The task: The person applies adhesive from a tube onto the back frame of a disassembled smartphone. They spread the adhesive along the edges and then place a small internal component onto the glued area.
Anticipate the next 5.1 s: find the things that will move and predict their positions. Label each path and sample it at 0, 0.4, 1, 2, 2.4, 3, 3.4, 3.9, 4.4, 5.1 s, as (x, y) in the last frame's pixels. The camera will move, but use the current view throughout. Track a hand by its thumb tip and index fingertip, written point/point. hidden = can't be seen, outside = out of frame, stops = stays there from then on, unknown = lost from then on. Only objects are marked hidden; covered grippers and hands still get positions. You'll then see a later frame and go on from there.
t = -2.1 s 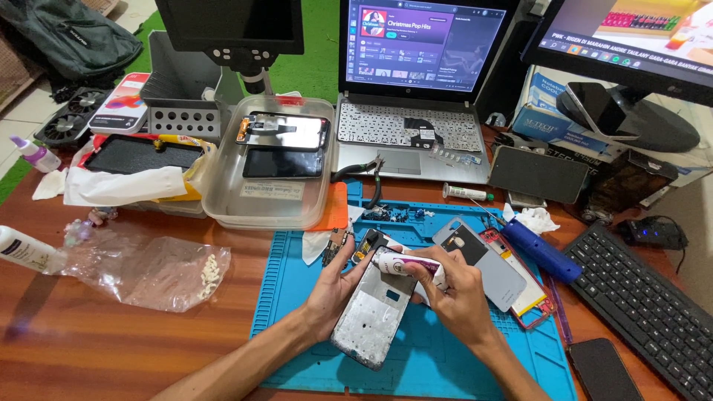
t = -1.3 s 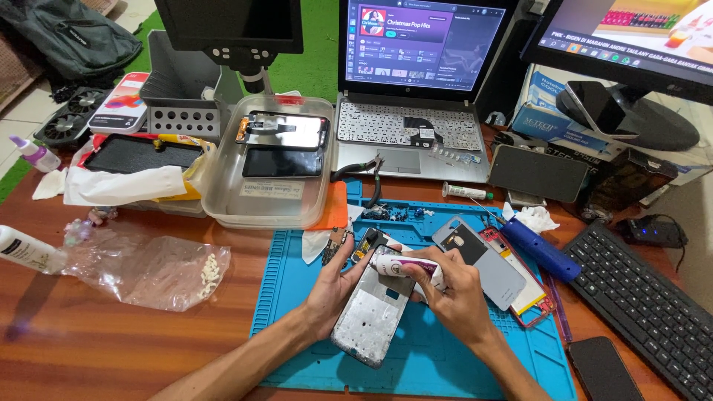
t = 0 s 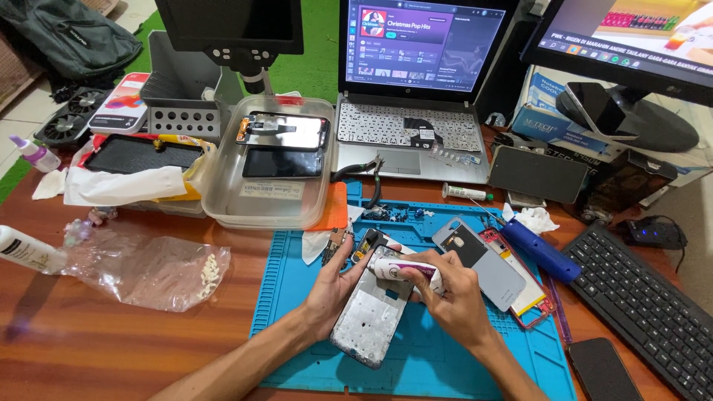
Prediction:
gray smartphone frame: (375, 306) (376, 305) (375, 306) (375, 305) (375, 305) (382, 293) stops

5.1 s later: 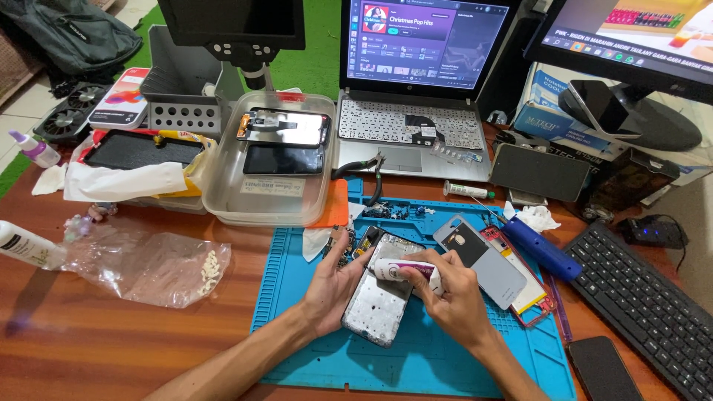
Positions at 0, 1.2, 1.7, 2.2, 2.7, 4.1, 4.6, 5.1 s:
white and purple adhesive tube: (404, 271) (402, 277) (402, 276) (400, 279) (397, 286) (394, 287) (393, 291) (401, 282)
right hand: (405, 278)/(405, 260) (401, 285)/(401, 264) (402, 284)/(400, 261) (401, 286)/(398, 265) (397, 292)/(394, 271) (395, 295)/(390, 274) (393, 300)/(389, 278) (400, 288)/(399, 267)

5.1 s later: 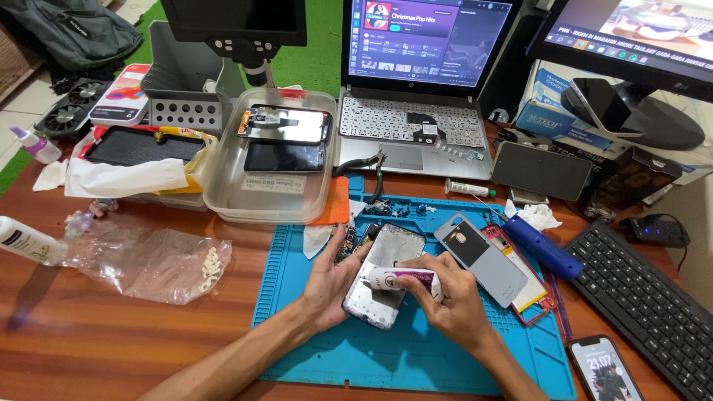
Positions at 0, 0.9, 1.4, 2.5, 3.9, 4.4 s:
white and purple adhesive tube: (402, 280) (396, 282) (394, 285) (392, 289) (389, 292) (388, 296)
right hand: (401, 286)/(401, 265) (394, 289)/(392, 267) (392, 291)/(390, 271) (391, 294)/(388, 275) (388, 299)/(386, 279) (387, 303)/(385, 283)

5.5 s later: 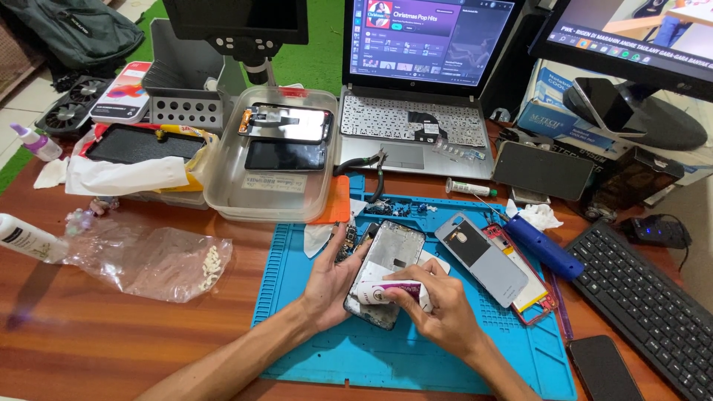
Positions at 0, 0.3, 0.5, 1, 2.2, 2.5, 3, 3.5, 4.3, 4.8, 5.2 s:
gray smartphone frame: (384, 274) (384, 274) (384, 274) (384, 274) (383, 272) (376, 250) (363, 233) (372, 250) (381, 255) stops
white and purple adhesive tube: (389, 292) (388, 296) (387, 296) (386, 300) (391, 302) (409, 282) (416, 273) (405, 283) (393, 291) stops
left hand: (342, 225)/(395, 233) (342, 225)/(396, 233) (341, 225)/(396, 233) (342, 225)/(397, 233) (340, 224)/(395, 230) (343, 225)/(380, 220) (335, 216)/(384, 215) (349, 226)/(392, 234) (360, 237)/(395, 244) stops
right hand: (387, 299)/(385, 279) (385, 303)/(382, 283) (386, 303)/(381, 283) (384, 305)/(380, 289) (388, 307)/(382, 290) (410, 283)/(402, 273) (419, 273)/(410, 264) (407, 280)/(398, 274) (391, 293)/(384, 277) stops

